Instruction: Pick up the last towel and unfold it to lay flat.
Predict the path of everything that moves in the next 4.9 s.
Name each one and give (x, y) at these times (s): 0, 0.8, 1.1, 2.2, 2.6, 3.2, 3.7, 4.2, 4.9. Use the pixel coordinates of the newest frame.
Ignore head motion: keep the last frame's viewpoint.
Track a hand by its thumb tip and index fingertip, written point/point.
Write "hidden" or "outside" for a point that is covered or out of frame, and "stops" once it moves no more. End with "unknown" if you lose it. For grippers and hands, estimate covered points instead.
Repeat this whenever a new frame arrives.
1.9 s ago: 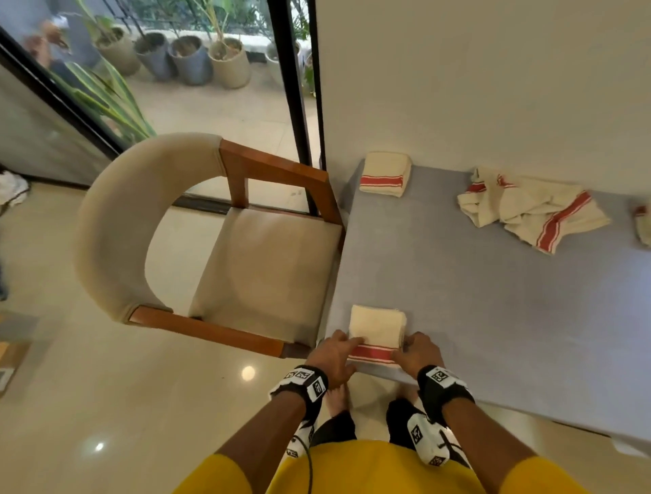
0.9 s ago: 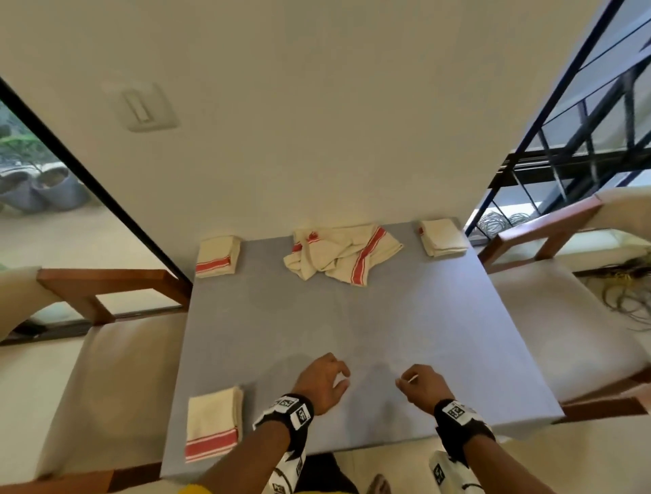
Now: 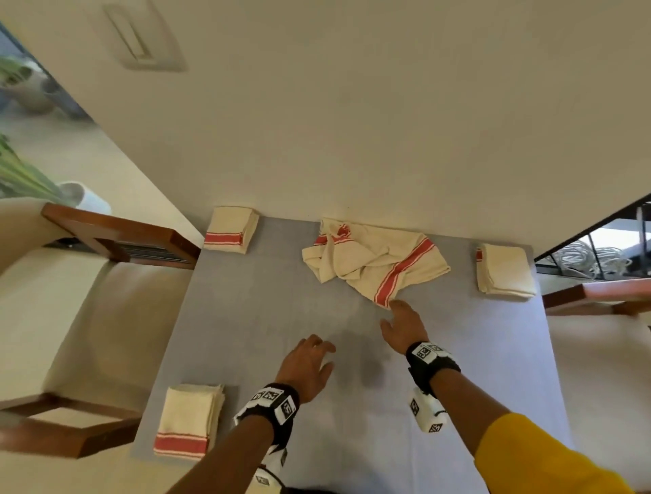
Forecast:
cream towel with red stripes: (374, 261) (376, 287) (392, 285) (420, 213) (434, 174) (416, 162) (390, 229) (374, 352) (368, 373)
left hand: (333, 361)/(334, 346) (446, 323)/(429, 294) (442, 224)/(462, 218) (521, 120)/(404, 133) (306, 121)/(253, 121) outside (259, 294)/(269, 277) (257, 457)/(268, 440) (289, 277)/(284, 304)
right hand: (382, 323)/(391, 303) (418, 284)/(419, 279) (482, 225)/(469, 204) outside outside outside (607, 313)/(608, 305) (503, 476)/(496, 476) (427, 302)/(452, 287)

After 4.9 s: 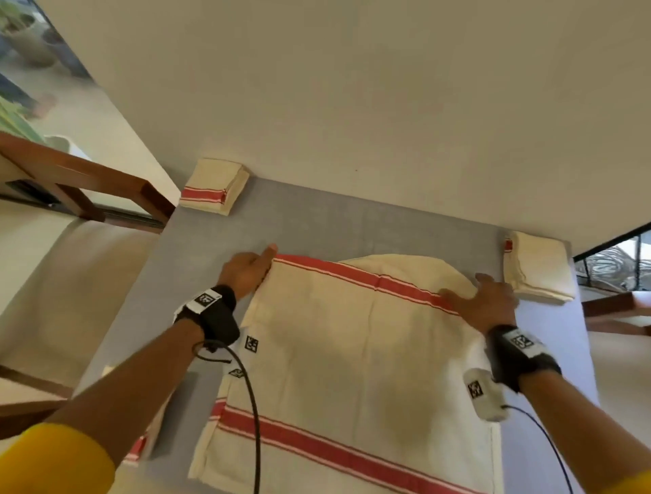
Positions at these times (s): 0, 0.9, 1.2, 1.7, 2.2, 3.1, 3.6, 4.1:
cream towel with red stripes: (361, 372) (362, 336) (360, 332) (372, 342) (397, 373) (377, 375) (376, 390) (342, 382)
left hand: (278, 243)/(269, 277) (373, 355)/(375, 331) outside outside/(499, 468) outside/(498, 484) outside outside outside
right hand: (442, 292)/(473, 279) (477, 278)/(482, 269) (465, 274)/(478, 280) (476, 263)/(477, 253) (475, 282)/(478, 264) (533, 307)/(507, 303) (395, 237)/(388, 237) (320, 229)/(314, 232)

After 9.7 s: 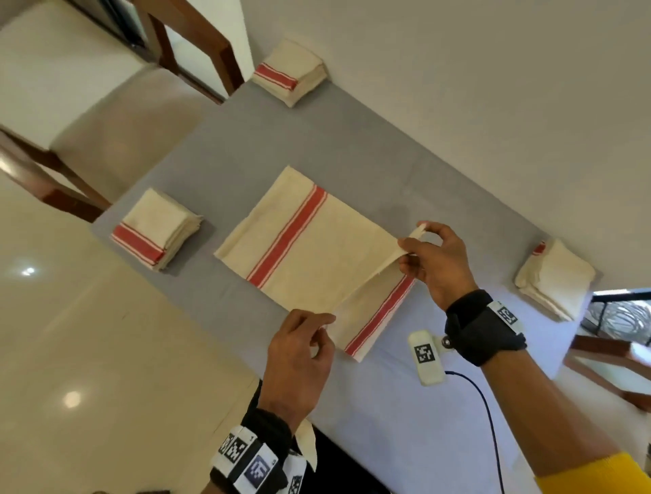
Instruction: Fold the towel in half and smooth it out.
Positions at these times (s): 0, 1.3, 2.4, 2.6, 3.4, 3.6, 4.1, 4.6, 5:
cream towel with red stripes: (320, 260) (286, 232) (302, 221) (300, 223) (320, 275) (319, 263) (320, 260) (318, 251) (321, 259)
left hand: (321, 333)/(334, 317) (240, 248)/(236, 251) (309, 301)/(310, 270) (281, 299)/(299, 268) (266, 300)/(271, 291) (261, 254)/(263, 260) (264, 234)/(262, 239) (276, 243)/(276, 237) (307, 261)/(297, 230)
right hand: (401, 242)/(414, 226) (238, 237)/(235, 214) (363, 229)/(373, 226) (365, 238)/(372, 223) (375, 321)/(378, 304) (376, 266)/(379, 268) (373, 236)/(380, 242) (352, 246)/(370, 223) (319, 268)/(338, 234)

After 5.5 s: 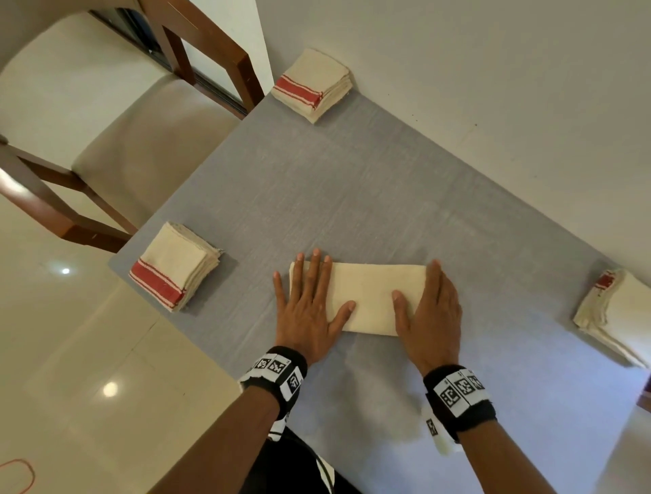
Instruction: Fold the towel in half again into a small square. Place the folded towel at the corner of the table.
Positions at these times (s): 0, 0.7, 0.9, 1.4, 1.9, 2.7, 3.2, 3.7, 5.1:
cream towel with red stripes: (366, 297) (352, 300) (327, 294) (305, 287) (303, 287) (311, 293) (310, 292) (314, 293) outside
left hand: (348, 302)/(323, 261) (369, 350)/(348, 304) (364, 352)/(351, 308) (290, 346)/(270, 303) (277, 310)/(275, 273) (297, 294)/(301, 261) (296, 293)/(300, 260) (300, 296)/(301, 260) outside/(563, 443)
right hand: (399, 292)/(437, 264) (391, 303)/(397, 292) (332, 311)/(343, 295) (289, 299)/(304, 286) (314, 293)/(313, 283) (306, 294)/(337, 259) (311, 296)/(331, 263) (319, 299)/(333, 293) outside

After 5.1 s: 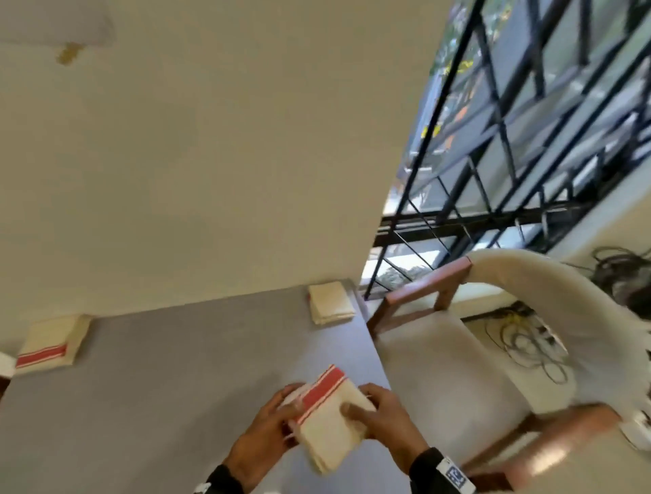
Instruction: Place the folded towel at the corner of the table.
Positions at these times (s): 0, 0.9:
cream towel with red stripes: (328, 418) (397, 481)
left hand: (314, 410)/(310, 392) (386, 477)/(367, 442)
right hand: (344, 412)/(351, 408) outside/(411, 476)

